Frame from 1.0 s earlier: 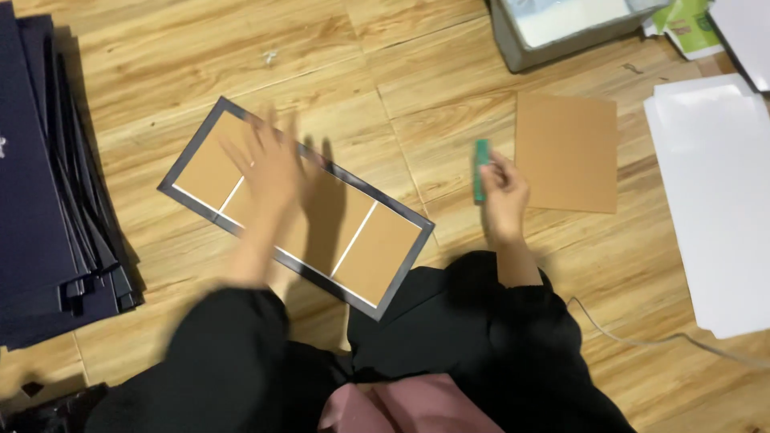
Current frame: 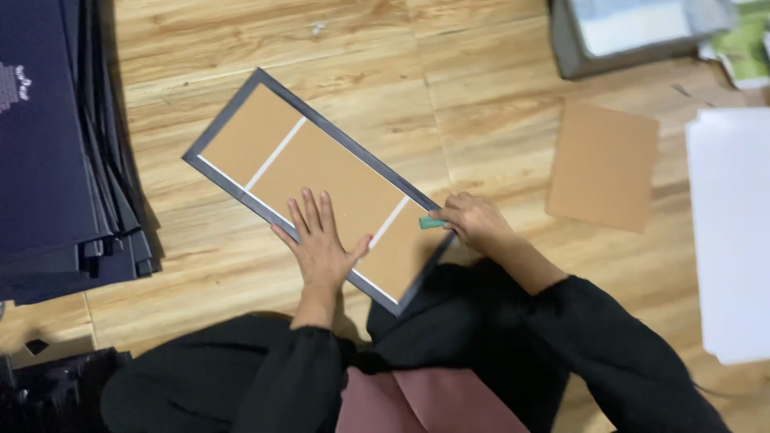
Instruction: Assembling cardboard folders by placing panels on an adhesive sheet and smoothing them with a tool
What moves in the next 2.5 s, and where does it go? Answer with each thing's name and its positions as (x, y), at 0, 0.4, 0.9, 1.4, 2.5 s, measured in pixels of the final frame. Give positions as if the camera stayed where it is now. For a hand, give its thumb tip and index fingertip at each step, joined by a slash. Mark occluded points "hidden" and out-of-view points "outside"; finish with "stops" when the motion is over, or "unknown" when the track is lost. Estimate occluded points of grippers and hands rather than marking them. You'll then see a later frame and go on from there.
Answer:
navy folder with cardboard panels: (321, 190) (328, 201) (277, 159) hidden (39, 158)
green smoothing tool: (439, 221) (453, 223) (514, 210) (521, 189) (531, 239)
left hand: (368, 238)/(323, 192) (329, 241)/(293, 245) (248, 168)/(229, 167) (121, 130)/(83, 84) (112, 348)/(114, 333)
right hand: (437, 224)/(436, 213) (448, 232)/(451, 211) (499, 202)/(520, 185) (503, 171)/(525, 159) outside

